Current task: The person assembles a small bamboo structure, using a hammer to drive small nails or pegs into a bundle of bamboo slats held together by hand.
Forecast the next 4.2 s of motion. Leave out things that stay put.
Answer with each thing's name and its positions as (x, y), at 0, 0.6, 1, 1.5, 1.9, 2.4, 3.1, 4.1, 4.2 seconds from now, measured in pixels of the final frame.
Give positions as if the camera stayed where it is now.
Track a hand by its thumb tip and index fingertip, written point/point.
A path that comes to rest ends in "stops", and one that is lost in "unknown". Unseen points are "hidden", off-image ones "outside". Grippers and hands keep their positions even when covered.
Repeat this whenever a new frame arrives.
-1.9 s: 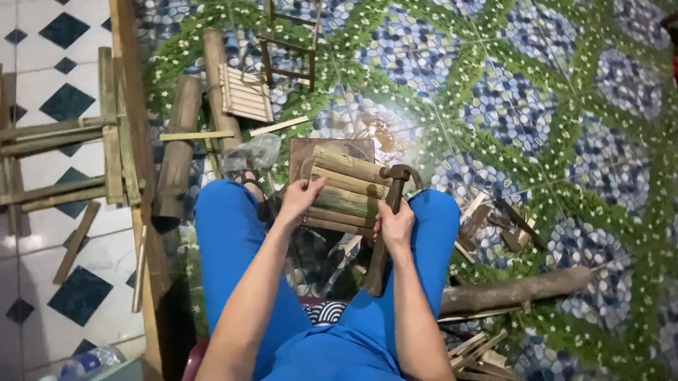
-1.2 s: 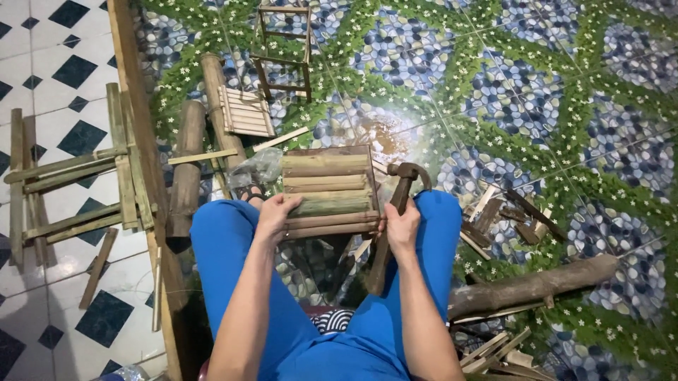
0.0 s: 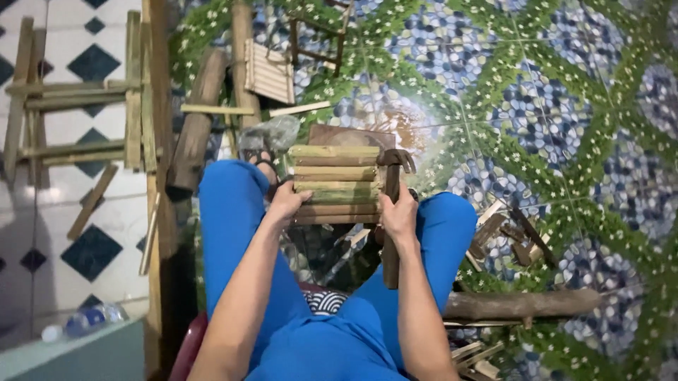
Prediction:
bamboo slat panel: (335, 185) (340, 186) (345, 184) stops
claw hammer: (392, 212) (358, 239) (356, 240) (347, 237) (343, 230) (348, 226) (379, 242) (390, 231) (392, 232)
left hand: (314, 195)/(306, 189) (307, 195)/(305, 187) (308, 194)/(309, 188) (314, 194)/(316, 188) (312, 195)/(315, 186) (317, 188)/(318, 183) (323, 190)/(314, 188) stops
right hand: (383, 194)/(385, 191) (343, 224)/(350, 208) (340, 227)/(349, 212) (329, 226)/(342, 210) (329, 216)/(341, 200) (332, 211)/(340, 199) (371, 224)/(378, 219) (384, 215)/(387, 211) (387, 214)/(389, 215)

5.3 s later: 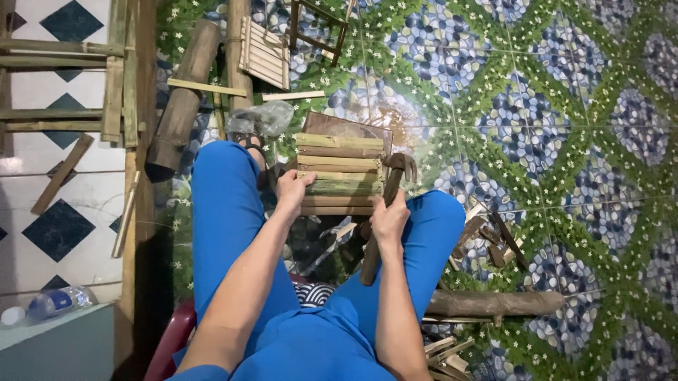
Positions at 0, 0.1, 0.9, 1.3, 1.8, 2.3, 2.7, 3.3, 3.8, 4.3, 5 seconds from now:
claw hammer: (383, 212) (380, 214) (375, 216) (374, 216) (375, 216) (383, 224) (384, 225) (388, 226) (382, 226) (369, 220) (371, 223)
left hand: (317, 175)/(309, 177) (316, 174)/(308, 176) (314, 174)/(308, 175) (317, 163)/(303, 167) (317, 164)/(300, 164) (324, 170)/(301, 166) (323, 170)/(300, 167) (321, 163)/(305, 162) (320, 187)/(297, 170) (316, 185)/(293, 169) (323, 179)/(308, 179)
right hand: (380, 197)/(382, 199) (377, 198)/(380, 199) (371, 199)/(373, 201) (369, 199)/(372, 201) (370, 200)/(373, 200) (381, 209)/(384, 206) (382, 207)/(383, 205) (387, 206)/(388, 210) (380, 205)/(380, 210) (360, 205)/(367, 198) (367, 202)/(372, 204)

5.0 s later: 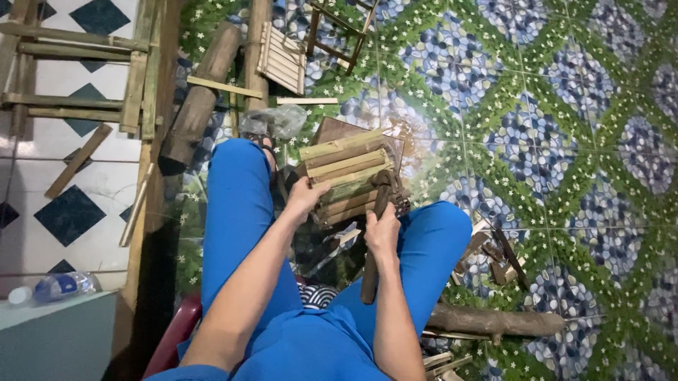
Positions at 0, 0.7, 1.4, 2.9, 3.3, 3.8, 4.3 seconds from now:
bamboo slat panel: (350, 178) (356, 171) (358, 169) (357, 170) (336, 168) stops
claw hammer: (377, 230) (362, 231) (353, 235) (395, 228) (392, 231) (388, 230) (385, 232)
left hand: (333, 183)/(318, 182) (325, 186)/(320, 180) (324, 184)/(322, 182) (339, 178)/(326, 181) (319, 175)/(305, 178) (325, 195)/(300, 183) (326, 195)/(300, 182)
right hand: (375, 209)/(379, 210) (352, 215)/(360, 205) (342, 221)/(348, 211) (391, 211)/(395, 210) (388, 214)/(391, 213) (384, 214)/(386, 212) (383, 217)/(382, 212)

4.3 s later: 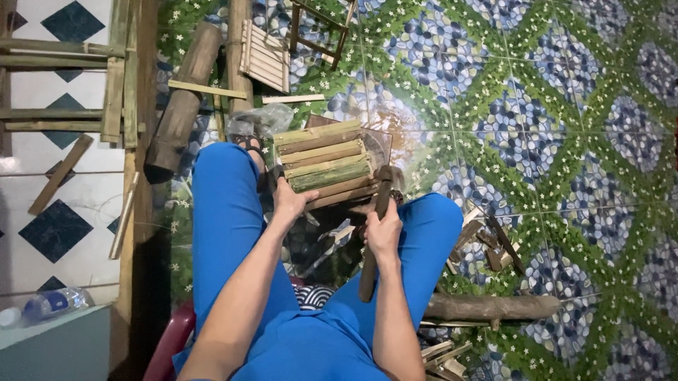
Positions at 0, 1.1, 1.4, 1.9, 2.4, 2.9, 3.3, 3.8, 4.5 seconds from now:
bamboo slat panel: (324, 165) (331, 162) (335, 157) (340, 159) stops
claw hammer: (377, 226) (381, 232) (375, 229) (362, 237) (349, 234) (348, 233) (351, 222) (352, 230) (359, 228)
left hand: (316, 193)/(289, 182) (319, 189)/(295, 180) (319, 172)/(300, 174) (310, 172)/(303, 176) (315, 192)/(311, 193) (314, 189)/(313, 190) (316, 175)/(307, 174) (321, 177)/(308, 177) (323, 183)/(301, 181)
right hand: (374, 212)/(373, 207) (380, 215)/(381, 209) (368, 214)/(371, 207) (355, 216)/(358, 209) (338, 219)/(342, 208) (337, 218)/(342, 207) (340, 209)/(342, 204) (339, 219)/(342, 210) (351, 216)/(345, 208)

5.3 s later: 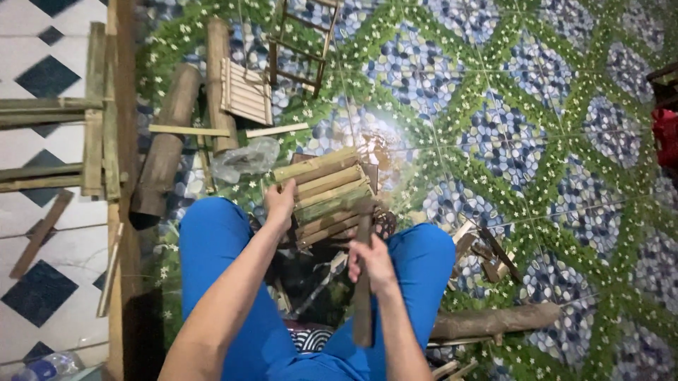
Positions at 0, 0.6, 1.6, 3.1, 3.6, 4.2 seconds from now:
bamboo slat panel: (326, 197) (319, 217) (317, 224) stops
claw hammer: (363, 265) (397, 225) (374, 233) (374, 248) (371, 249) (367, 249)
left hand: (294, 179)/(281, 183) (291, 188)/(284, 192) (299, 197)/(284, 200) (295, 198)/(279, 203) (297, 196)/(276, 200) (301, 197)/(284, 200)
right hand: (350, 240)/(353, 239) (385, 207)/(385, 202) (362, 220)/(364, 209) (364, 232)/(369, 219) (359, 235)/(365, 219) (355, 238)/(361, 221)

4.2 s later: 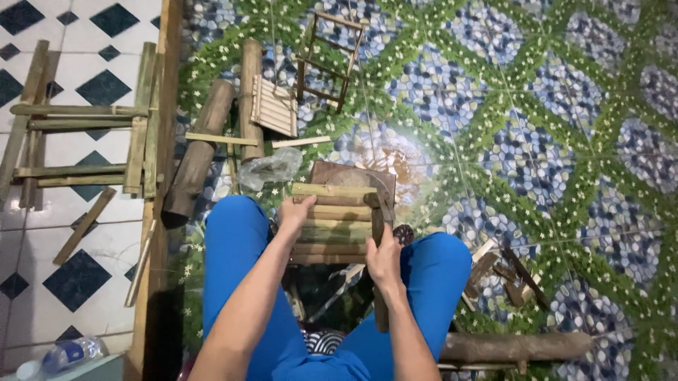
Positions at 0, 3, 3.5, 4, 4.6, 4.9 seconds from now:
claw hammer: (379, 252) (365, 257) (368, 257) (369, 255) (391, 272) (389, 268)
right hand: (369, 239)/(376, 224) (356, 239)/(373, 229) (359, 239)/(376, 229) (361, 237)/(366, 233) (384, 252)/(384, 251) (379, 249)/(388, 241)

